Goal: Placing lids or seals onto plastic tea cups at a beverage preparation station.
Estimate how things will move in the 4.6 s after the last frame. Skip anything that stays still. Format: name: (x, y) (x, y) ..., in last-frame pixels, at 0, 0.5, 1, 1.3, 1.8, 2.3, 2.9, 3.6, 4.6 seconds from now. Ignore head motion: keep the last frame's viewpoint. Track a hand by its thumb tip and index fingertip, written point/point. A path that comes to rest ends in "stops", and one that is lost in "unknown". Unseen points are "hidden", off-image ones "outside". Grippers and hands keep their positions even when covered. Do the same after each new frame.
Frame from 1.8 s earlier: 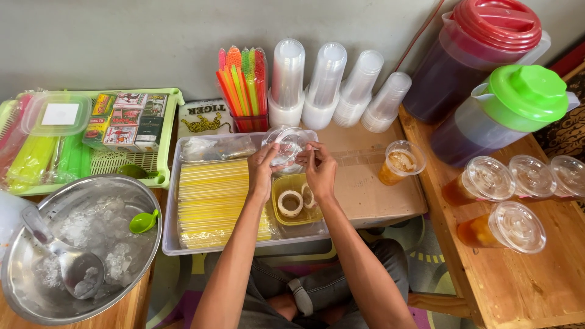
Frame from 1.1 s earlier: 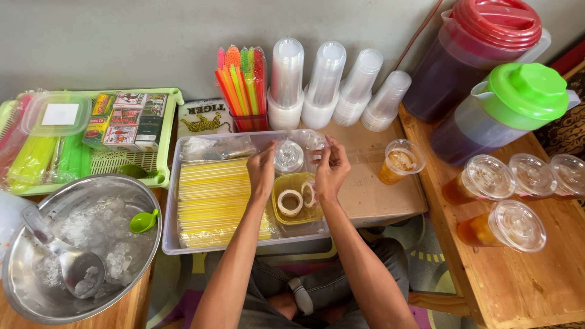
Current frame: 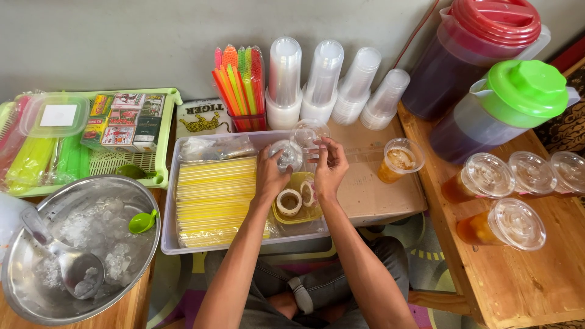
clear plastic cup lid: (310, 134) (300, 141) (294, 142) (292, 144) (290, 145) (291, 144) (286, 145) (323, 142) (335, 156)
left hand: (291, 168)/(282, 151) (279, 159)/(282, 142) (275, 142)/(276, 140) (278, 143)/(274, 135) (273, 142)/(271, 139) (275, 140)/(270, 135) (275, 141)/(268, 135) (314, 154)/(308, 137) (329, 158)/(331, 148)
right hand: (325, 145)/(322, 137) (314, 154)/(323, 134) (314, 147)/(311, 137) (314, 144)/(309, 141) (307, 144)/(310, 142) (305, 145)/(303, 141) (302, 144)/(305, 145) (334, 145)/(343, 137) (377, 166)/(436, 132)

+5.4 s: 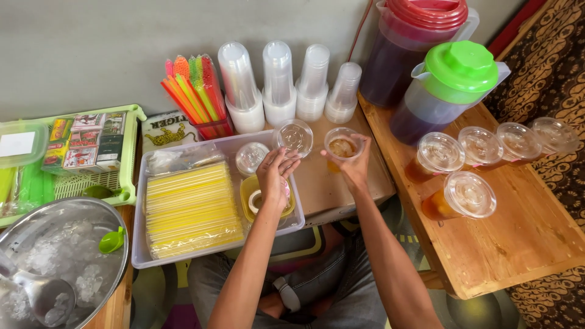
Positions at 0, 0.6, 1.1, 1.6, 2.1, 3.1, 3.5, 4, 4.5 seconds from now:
clear plastic cup lid: (293, 138) (289, 132) (308, 135) (323, 134) (329, 140) (317, 134) (312, 142) (320, 140) (321, 141)
plastic cup of iced tea: (341, 151) (322, 153) stops
left hand: (284, 150)/(284, 147) (282, 146)/(283, 141) (298, 150)/(299, 143) (307, 144)/(302, 131) (313, 146)/(302, 131) (308, 148)/(294, 131) (298, 150)/(284, 132) (306, 154)/(301, 148) (308, 154)/(301, 146)
right hand: (317, 154)/(350, 137) (307, 159)/(342, 128) (337, 165)/(342, 134) (342, 140)/(342, 130) (325, 161)/(329, 160) (328, 141)/(329, 134) (329, 147)/(329, 138) (335, 148)/(338, 136) (335, 145)/(339, 137)

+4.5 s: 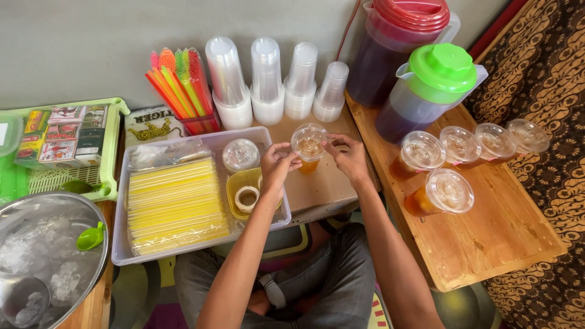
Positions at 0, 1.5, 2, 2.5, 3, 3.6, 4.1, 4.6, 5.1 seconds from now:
left hand: (296, 152)/(289, 144) (299, 151)/(298, 135) (301, 150)/(299, 136) (309, 152)/(296, 136) (316, 150)/(306, 132) (315, 150)/(303, 131) (311, 167)/(305, 124) (308, 161)/(304, 128) (304, 160)/(307, 134)
right hand: (323, 143)/(327, 136) (313, 140)/(317, 125) (314, 141)/(318, 125) (313, 142)/(318, 127) (317, 140)/(320, 126) (314, 141)/(317, 127) (317, 139)/(320, 127) (310, 144)/(318, 126) (308, 147)/(318, 126)

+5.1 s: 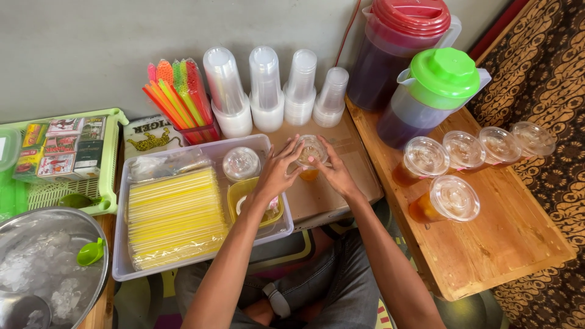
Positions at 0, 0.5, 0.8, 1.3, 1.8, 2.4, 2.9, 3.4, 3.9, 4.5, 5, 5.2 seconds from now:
left hand: (304, 168)/(306, 142) (307, 159)/(303, 136) (303, 156)/(290, 140) (311, 162)/(292, 141) (308, 160)/(290, 142) (304, 158)/(292, 144) (301, 154)/(292, 144) (297, 150)/(287, 142) (301, 153)/(290, 142) (302, 155)/(285, 142) (303, 155)/(292, 142) (303, 156)/(293, 142)
right hand: (307, 156)/(317, 134) (309, 155)/(318, 133) (321, 146)/(329, 130) (326, 146)/(329, 139) (323, 155)/(326, 149) (325, 148)/(327, 146) (327, 144)/(328, 152) (326, 148)/(325, 152) (324, 150)/(324, 154) (326, 143)/(326, 142) (322, 133)/(325, 137) (320, 131)/(323, 130)

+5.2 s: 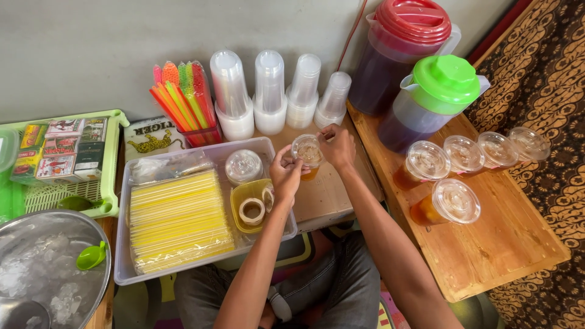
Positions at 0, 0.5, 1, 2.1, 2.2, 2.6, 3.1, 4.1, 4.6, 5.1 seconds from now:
left hand: (301, 160)/(291, 146) (302, 159)/(292, 146) (302, 159)/(292, 144) (294, 149)/(292, 144) (294, 149)/(291, 144) (292, 141)/(293, 148) (293, 141)/(294, 150) (290, 148)/(292, 152) stops
right hand: (318, 135)/(321, 134) (315, 133)/(316, 138) (316, 133)/(312, 140) (313, 141)/(313, 138) (313, 140)/(313, 138) (312, 136)/(313, 137) (314, 137)/(313, 139) (309, 139)/(310, 135) (306, 134)/(306, 133) (315, 134)/(314, 134)

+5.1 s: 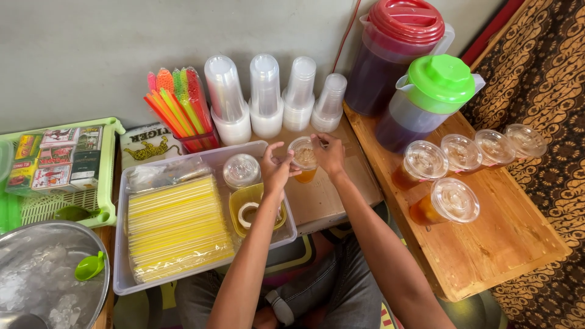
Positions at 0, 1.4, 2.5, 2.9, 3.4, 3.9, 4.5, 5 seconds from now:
left hand: (290, 152)/(283, 144) (321, 167)/(293, 140) (294, 151)/(288, 138) (293, 153)/(290, 145) (290, 152)/(293, 143) (283, 157)/(291, 144) (283, 157)/(291, 144) (289, 155)/(291, 145)
right hand: (312, 136)/(311, 136) (313, 136)/(309, 139) (314, 140)/(315, 142) (319, 140)/(317, 142) (313, 144)/(312, 135) (293, 169)/(301, 144) (296, 173)/(297, 140) (294, 173)/(293, 141)

